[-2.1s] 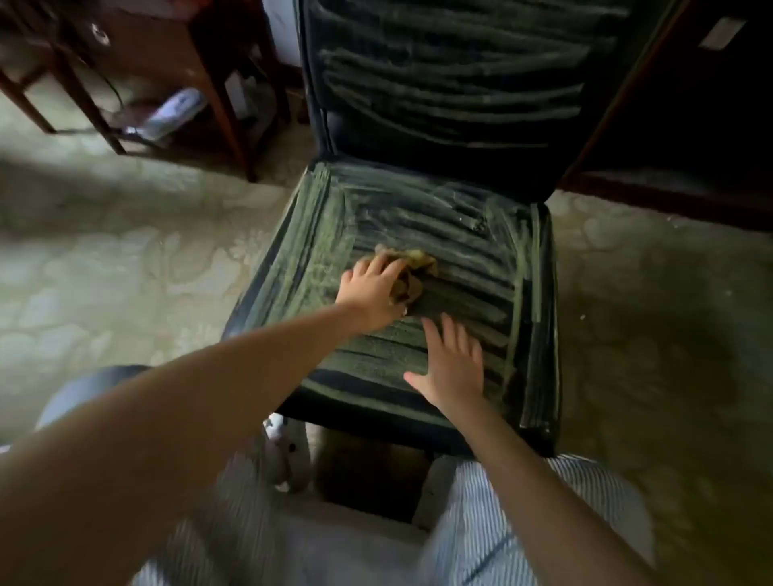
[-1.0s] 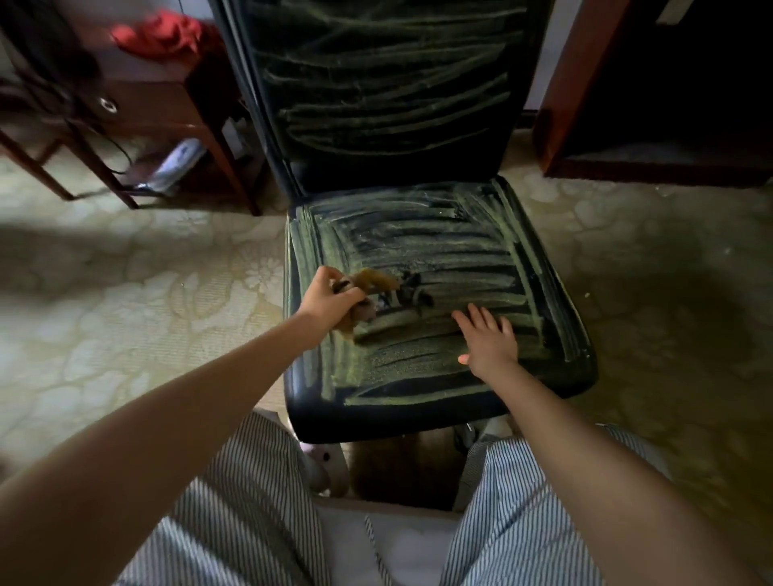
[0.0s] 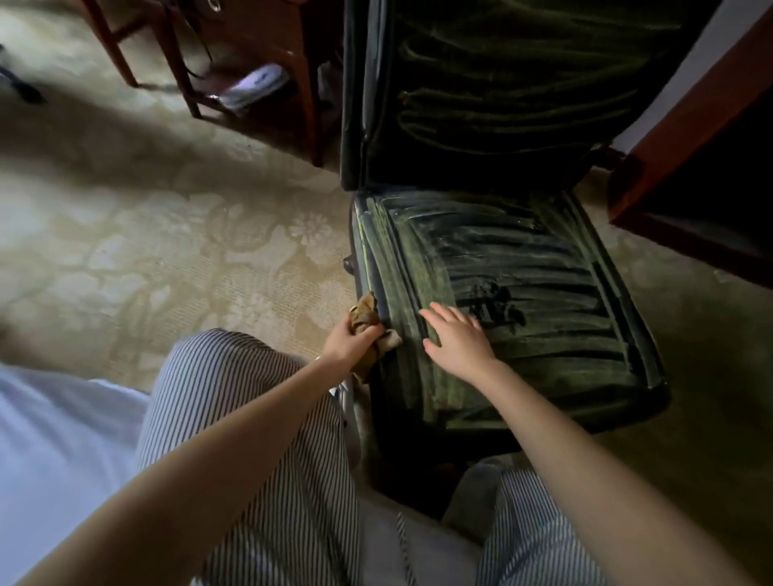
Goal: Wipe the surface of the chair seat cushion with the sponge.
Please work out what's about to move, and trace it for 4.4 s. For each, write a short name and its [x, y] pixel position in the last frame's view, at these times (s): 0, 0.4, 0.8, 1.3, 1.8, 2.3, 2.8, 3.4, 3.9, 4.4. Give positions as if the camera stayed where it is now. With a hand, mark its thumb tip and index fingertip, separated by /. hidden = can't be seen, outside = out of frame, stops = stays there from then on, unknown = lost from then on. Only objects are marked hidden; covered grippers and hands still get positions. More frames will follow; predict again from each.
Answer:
yellow-brown sponge cloth: [370, 330] [358, 316] [325, 232] [339, 241] [362, 292] [343, 217] [351, 219] [372, 287] [334, 226] [353, 222]
black leather swivel chair: [483, 248] [470, 244] stops
left hand: [382, 327]/[371, 323] [362, 300]/[352, 303] [324, 234]/[322, 223] [336, 263]/[337, 232] [358, 313]/[362, 288] [337, 199]/[334, 205] [353, 220]/[351, 213] [371, 289]/[370, 282] [341, 234]/[336, 222] [363, 235]/[349, 214]
right hand: [423, 335]/[419, 303] [400, 302]/[399, 276] [390, 279]/[392, 260] [391, 281]/[394, 261] [392, 279]/[394, 259] [397, 285]/[396, 265] stops

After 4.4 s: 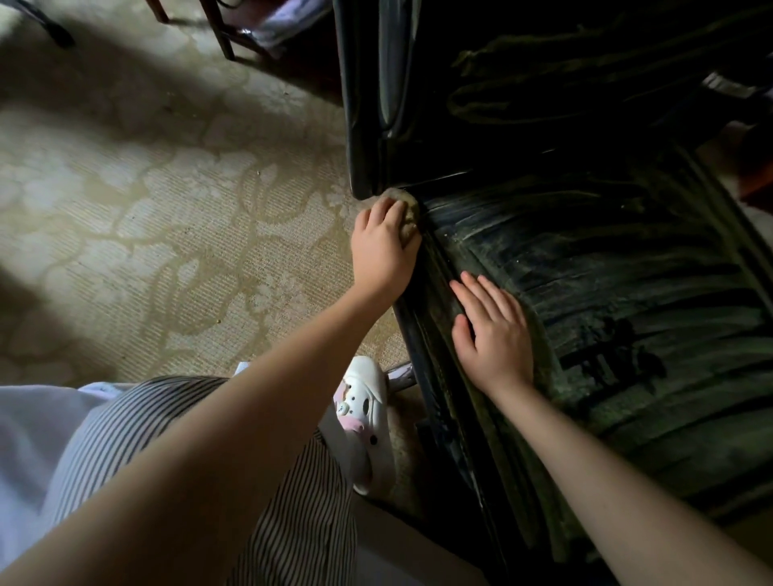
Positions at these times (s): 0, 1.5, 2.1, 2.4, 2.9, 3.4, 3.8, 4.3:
yellow-brown sponge cloth: [401, 210] [434, 286] [421, 194] [444, 238] [459, 293] [434, 197] [466, 263] [375, 301]
black leather swivel chair: [565, 250] [581, 249] [575, 249] [587, 249] [587, 249] [587, 249] [576, 250] [573, 261]
left hand: [414, 231]/[397, 199] [429, 288]/[444, 269] [432, 194]/[436, 173] [444, 254]/[466, 229] [456, 295]/[480, 275] [459, 194]/[452, 174] [476, 284]/[494, 268] [380, 293]/[386, 281]
right hand: [460, 312]/[454, 281] [490, 306]/[475, 281] [509, 317]/[509, 288] [508, 317]/[508, 291] [507, 323]/[505, 294] [512, 318]/[507, 290] [508, 326]/[508, 294] [500, 398]/[515, 339]

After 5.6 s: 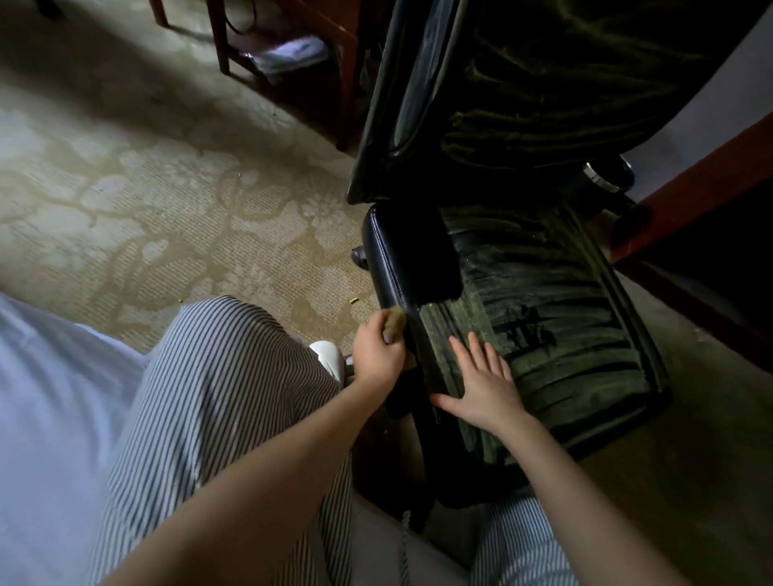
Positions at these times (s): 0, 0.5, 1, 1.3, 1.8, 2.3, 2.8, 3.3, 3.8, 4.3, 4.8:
yellow-brown sponge cloth: [394, 330] [397, 290] [419, 366] [395, 333] [423, 249] [416, 282] [428, 284] [431, 239] [433, 318] [437, 243] [445, 253]
black leather swivel chair: [489, 260] [498, 262] [499, 266] [514, 264] [527, 256] [518, 258] [519, 259] stops
left hand: [392, 338]/[395, 315] [403, 307]/[401, 280] [418, 383]/[424, 355] [397, 343]/[398, 318] [416, 268]/[426, 245] [412, 303]/[426, 282] [426, 287]/[441, 270] [451, 248]/[439, 240] [448, 342]/[455, 331] [453, 255]/[450, 250] [466, 275]/[465, 268]
right hand: [430, 390]/[454, 329] [438, 420]/[466, 351] [438, 418]/[465, 352] [426, 408]/[460, 345] [436, 338]/[461, 305] [452, 331]/[462, 318] [464, 334]/[467, 317] [465, 332]/[466, 316] [469, 332]/[473, 316] [470, 334]/[470, 317] [461, 324]/[462, 309]

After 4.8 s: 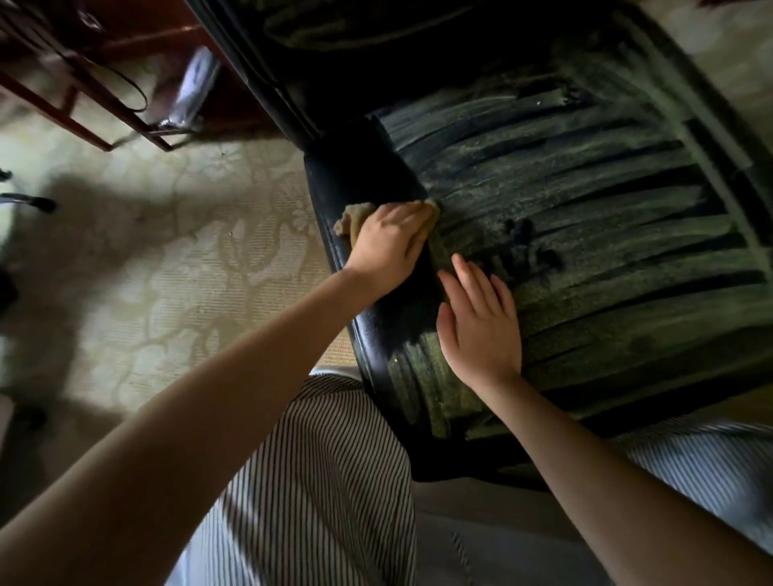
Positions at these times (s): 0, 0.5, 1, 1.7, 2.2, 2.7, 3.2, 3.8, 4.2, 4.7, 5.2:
yellow-brown sponge cloth: [386, 221] [403, 284] [351, 166] [440, 292] [361, 166] [418, 206] [431, 242] [355, 159] [432, 217] [349, 166] [386, 149]
left hand: [424, 231]/[426, 217] [445, 308]/[454, 284] [383, 145]/[377, 130] [485, 306]/[496, 285] [386, 149]/[386, 133] [459, 199]/[455, 189] [460, 241]/[462, 226] [387, 124]/[379, 117] [484, 211]/[484, 199] [374, 140]/[372, 127] [428, 121]/[427, 107]
right hand: [446, 301]/[446, 273] [491, 268]/[486, 236] [517, 229]/[516, 202] [522, 228]/[523, 203] [524, 229]/[524, 196] [520, 228]/[524, 195] [527, 225]/[530, 196] [521, 226]/[520, 204] stops

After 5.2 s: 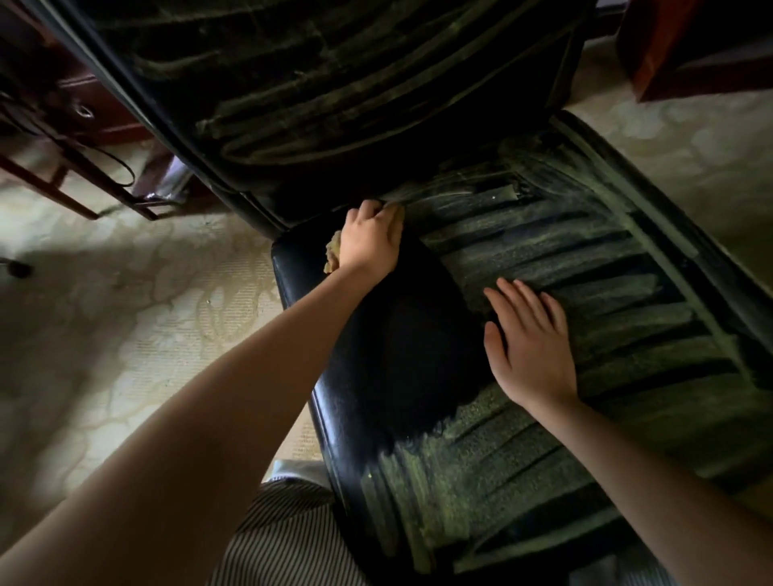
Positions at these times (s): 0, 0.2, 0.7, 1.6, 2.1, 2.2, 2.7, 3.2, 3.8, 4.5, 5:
yellow-brown sponge cloth: [355, 239] [396, 269] [384, 247] [425, 299] [380, 209] [380, 204] [423, 259] [462, 376] [405, 199] [459, 267] [464, 281]
left hand: [394, 215]/[394, 200] [438, 263]/[440, 241] [409, 240]/[411, 228] [473, 304]/[479, 286] [410, 189]/[408, 174] [409, 177]/[407, 168] [466, 255]/[468, 241] [514, 390]/[530, 371] [426, 185]/[424, 168] [507, 271]/[506, 257] [505, 288]/[512, 275]
right hand: [490, 318]/[490, 292] [490, 319]/[490, 291] [495, 317]/[492, 293] [503, 313]/[503, 283] [553, 313]/[558, 283] [547, 314]/[549, 285] [546, 313]/[548, 288] [550, 314]/[550, 292] [548, 312]/[543, 288] [552, 306]/[547, 280] [561, 307]/[556, 279]

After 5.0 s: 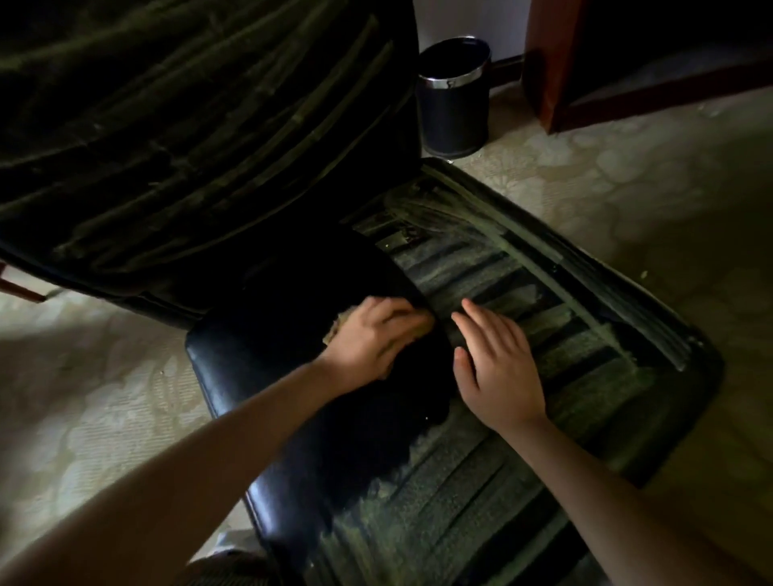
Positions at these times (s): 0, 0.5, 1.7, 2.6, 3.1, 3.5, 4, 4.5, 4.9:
yellow-brown sponge cloth: [374, 327] [331, 234] [369, 255] [394, 268] [431, 314] [375, 219] [386, 212] [436, 297] [431, 263]
left hand: [412, 330]/[421, 315] [349, 210]/[349, 202] [380, 236]/[381, 223] [431, 261]/[434, 248] [474, 317]/[483, 307] [391, 202]/[395, 188] [410, 194]/[413, 182] [487, 312]/[496, 301] [463, 263]/[471, 251]
right hand: [461, 342]/[459, 314] [451, 344]/[455, 318] [509, 292]/[497, 270] [507, 296]/[506, 274] [513, 292]/[514, 271] [513, 295]/[512, 271] [512, 293]/[513, 270] [519, 291]/[517, 258] [515, 294]/[511, 261]

